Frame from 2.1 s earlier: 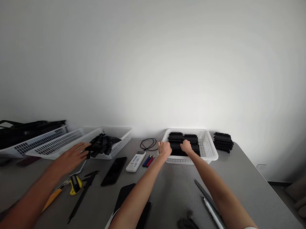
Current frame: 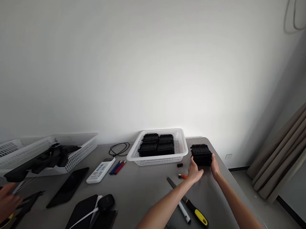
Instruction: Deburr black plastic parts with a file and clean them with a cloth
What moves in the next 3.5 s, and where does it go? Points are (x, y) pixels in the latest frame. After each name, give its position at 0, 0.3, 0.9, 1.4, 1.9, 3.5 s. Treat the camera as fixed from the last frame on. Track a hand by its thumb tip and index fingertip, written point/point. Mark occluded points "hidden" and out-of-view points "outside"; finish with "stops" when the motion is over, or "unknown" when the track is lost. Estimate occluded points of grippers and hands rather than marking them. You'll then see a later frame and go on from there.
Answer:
stack of black plastic parts: (201, 155) (204, 164) stops
smartphone in a clear case: (105, 221) (105, 221) outside outside outside outside
left hand: (202, 171)/(192, 157) (201, 183)/(193, 165) outside/(105, 226) outside outside outside/(142, 225)

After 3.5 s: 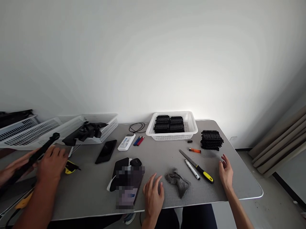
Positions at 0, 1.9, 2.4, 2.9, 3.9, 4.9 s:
smartphone in a clear case: (131, 189) hidden (131, 192) (133, 189) (136, 180) (135, 183)

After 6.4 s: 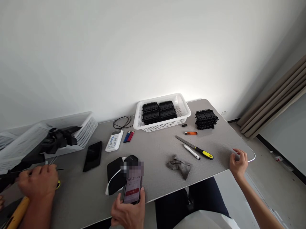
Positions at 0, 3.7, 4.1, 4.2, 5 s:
smartphone in a clear case: (133, 184) (127, 188) stops

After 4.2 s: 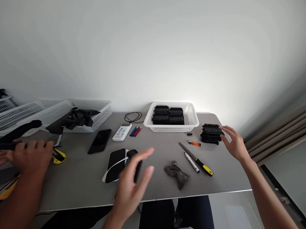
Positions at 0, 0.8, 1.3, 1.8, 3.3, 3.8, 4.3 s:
flat black plastic part: hidden (212, 127) (196, 131) (173, 131) (186, 114) stops
orange lighter: (195, 143) (195, 143) (195, 143) (192, 144) (202, 113) stops
left hand: (149, 168)/(150, 154) (166, 187)/(169, 177) (172, 155)/(174, 144) (166, 135)/(163, 132) unknown
right hand: (224, 135)/(220, 126) (219, 132)/(213, 129) (204, 142)/(196, 137) (197, 144)/(193, 139) (197, 113)/(199, 119) stops

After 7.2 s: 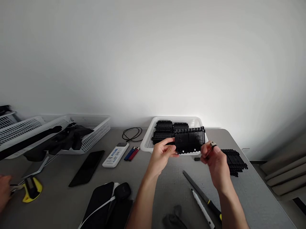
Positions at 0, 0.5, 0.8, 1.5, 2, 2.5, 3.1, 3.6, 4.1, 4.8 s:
flat black plastic part: (189, 141) (197, 145) (199, 145) (196, 143) (188, 142) (192, 143) (192, 142) (188, 135) (189, 149) (190, 144)
orange lighter: (210, 149) (186, 161) (188, 159) (194, 155) (202, 149) (196, 153) (196, 156) (208, 143) (209, 145) (191, 153)
left hand: (179, 145)/(177, 139) (182, 149)/(183, 145) (182, 151)/(185, 146) (182, 150)/(183, 145) (175, 148)/(175, 144) (179, 149)/(180, 143) (179, 147)/(181, 143) (178, 147)/(175, 139) (181, 150)/(182, 142) (182, 150)/(185, 144)
right hand: (212, 146)/(206, 154) (189, 156)/(189, 165) (191, 154)/(191, 163) (198, 151)/(197, 158) (207, 146)/(206, 153) (200, 149)/(200, 157) (200, 145)/(197, 157) (199, 140)/(204, 148) (197, 142)/(199, 148) (192, 152)/(192, 160)

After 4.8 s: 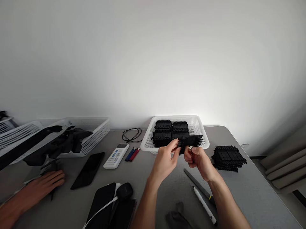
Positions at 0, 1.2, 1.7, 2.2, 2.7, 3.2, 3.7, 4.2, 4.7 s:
flat black plastic part: (189, 142) (190, 142) (181, 136) (185, 140) (184, 139) (194, 145) (192, 142) (184, 141) (192, 143)
orange lighter: (190, 151) (193, 147) (205, 140) (209, 140) (205, 142) (185, 157) (191, 151) (200, 146) (187, 154)
left hand: (182, 148)/(185, 142) (180, 149)/(184, 141) (175, 141)/(174, 135) (174, 142)/(174, 141) (174, 143)/(173, 140) (181, 148)/(182, 148) (179, 147)/(178, 147) (172, 145)/(170, 145) (179, 147)/(180, 147)
right hand: (191, 150)/(192, 157) (194, 145)/(194, 152) (193, 142)/(198, 142) (197, 138)/(202, 144) (203, 141)/(200, 146) (187, 154)/(187, 162) (193, 149)/(193, 155) (202, 142)/(202, 149) (189, 152)/(189, 158)

